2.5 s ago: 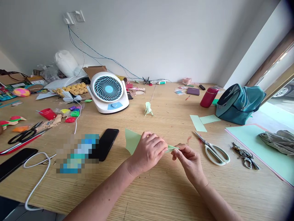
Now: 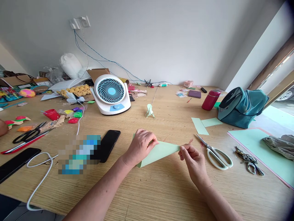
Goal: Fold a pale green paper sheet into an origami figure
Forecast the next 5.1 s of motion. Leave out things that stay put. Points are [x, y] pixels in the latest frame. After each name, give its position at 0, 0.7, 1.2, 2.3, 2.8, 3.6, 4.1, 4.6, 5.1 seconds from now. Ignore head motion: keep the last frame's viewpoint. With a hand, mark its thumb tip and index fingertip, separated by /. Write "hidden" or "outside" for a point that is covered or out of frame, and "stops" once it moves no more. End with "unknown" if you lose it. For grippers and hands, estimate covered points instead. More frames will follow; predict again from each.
pale green paper sheet: [157, 152] [156, 154] [154, 159] [154, 170] [151, 167] [152, 167] [152, 167] [144, 161] [143, 160]
left hand: [158, 140]/[154, 144] [159, 141]/[157, 144] [158, 143]/[156, 149] [161, 155]/[161, 155] [154, 154]/[146, 161] [151, 155]/[147, 159] [151, 155]/[148, 157] [167, 191]/[171, 170] [167, 187]/[168, 171]
right hand: [181, 147]/[180, 154] [180, 147]/[179, 153] [175, 151]/[177, 157] [176, 166]/[167, 168] [177, 167]/[165, 165] [178, 168]/[163, 163] [179, 169]/[162, 161] [176, 167]/[165, 167] [176, 166]/[161, 161]

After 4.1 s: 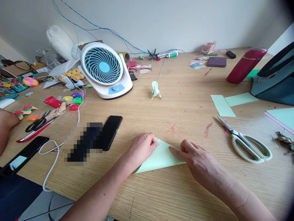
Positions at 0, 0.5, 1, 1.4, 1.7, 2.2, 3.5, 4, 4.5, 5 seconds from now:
pale green paper sheet: [158, 157] [148, 151] [148, 150] [148, 150] [148, 151] [148, 152] [156, 162] [159, 161] [159, 160] [160, 159]
left hand: [157, 143]/[154, 146] [176, 185]/[182, 163] [177, 181]/[178, 163] [180, 187]/[176, 159] [181, 192]/[178, 160] [183, 188]/[175, 159] [163, 149]/[166, 150] stops
right hand: [191, 160]/[170, 150] [188, 157]/[175, 156] [188, 156]/[170, 150] [187, 155]/[169, 150] [187, 155]/[169, 150] [184, 155]/[171, 152] [170, 182]/[161, 162] [163, 208]/[152, 181] [162, 183]/[168, 161] [184, 182]/[196, 162]

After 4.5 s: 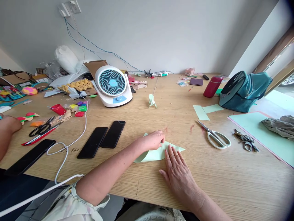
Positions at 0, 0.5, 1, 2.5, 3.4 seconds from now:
right hand: [160, 169]/[164, 151] [176, 165]/[184, 151] [161, 170]/[163, 149] [137, 205]/[136, 169] [167, 169]/[170, 150]

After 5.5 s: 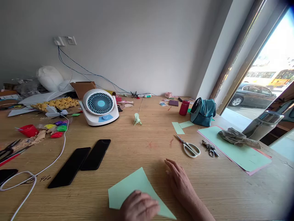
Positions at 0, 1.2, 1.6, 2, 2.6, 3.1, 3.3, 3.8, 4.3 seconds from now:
pale green paper sheet: [136, 187] [163, 153] [157, 158] [155, 140] [154, 145] stops
left hand: [151, 204]/[162, 201] [140, 150]/[141, 146] [146, 162]/[148, 157] [153, 144]/[154, 141] [153, 143]/[152, 145] [148, 140]/[143, 148] [148, 140]/[145, 146] [149, 142]/[149, 141] [150, 143]/[151, 137]
right hand: [169, 171]/[164, 161] [170, 162]/[171, 163] [170, 161]/[167, 158] [169, 138]/[166, 137] [163, 146]/[166, 152] [166, 143]/[165, 152] [165, 145]/[164, 150] [165, 145]/[164, 146] [165, 145]/[164, 145]

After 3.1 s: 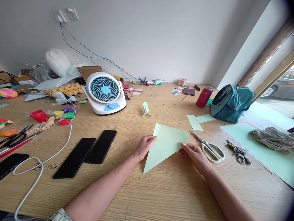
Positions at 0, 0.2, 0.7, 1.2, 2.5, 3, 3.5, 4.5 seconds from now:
pale green paper sheet: [165, 142] [165, 143] [165, 143] [166, 144] [188, 138] [193, 159] [178, 135] [176, 155]
left hand: [158, 137]/[152, 145] [159, 137]/[155, 143] [160, 140]/[160, 137] [162, 141]/[162, 133] [164, 147]/[174, 144] [172, 157]/[175, 150] [166, 147]/[163, 147] [165, 151]/[167, 146]
right hand: [181, 143]/[179, 152] [180, 145]/[178, 149] [180, 144]/[177, 144] [180, 145]/[178, 143] [191, 140]/[186, 140] [197, 140]/[183, 137] unknown

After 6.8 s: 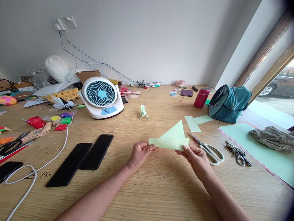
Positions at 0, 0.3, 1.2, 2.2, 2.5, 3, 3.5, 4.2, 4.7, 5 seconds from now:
pale green paper sheet: [172, 139] [171, 139] [170, 141] [171, 148] [177, 155] [177, 158] [183, 161] [185, 160] [184, 160] [185, 165]
left hand: [156, 146]/[156, 148] [157, 145]/[158, 146] [156, 143]/[150, 149] [151, 140]/[153, 133] [168, 154]/[171, 142] [168, 155]/[172, 149] [173, 157]/[176, 153] [178, 157]/[180, 155] [177, 157]/[180, 156] [180, 160]/[182, 158]
right hand: [183, 147]/[180, 150] [182, 145]/[183, 152] [183, 144]/[186, 142] [185, 148]/[184, 151] [185, 149]/[184, 154] [184, 152]/[181, 149] [191, 151]/[188, 151] [195, 149]/[191, 152] [193, 152]/[191, 153] [190, 157]/[188, 156]

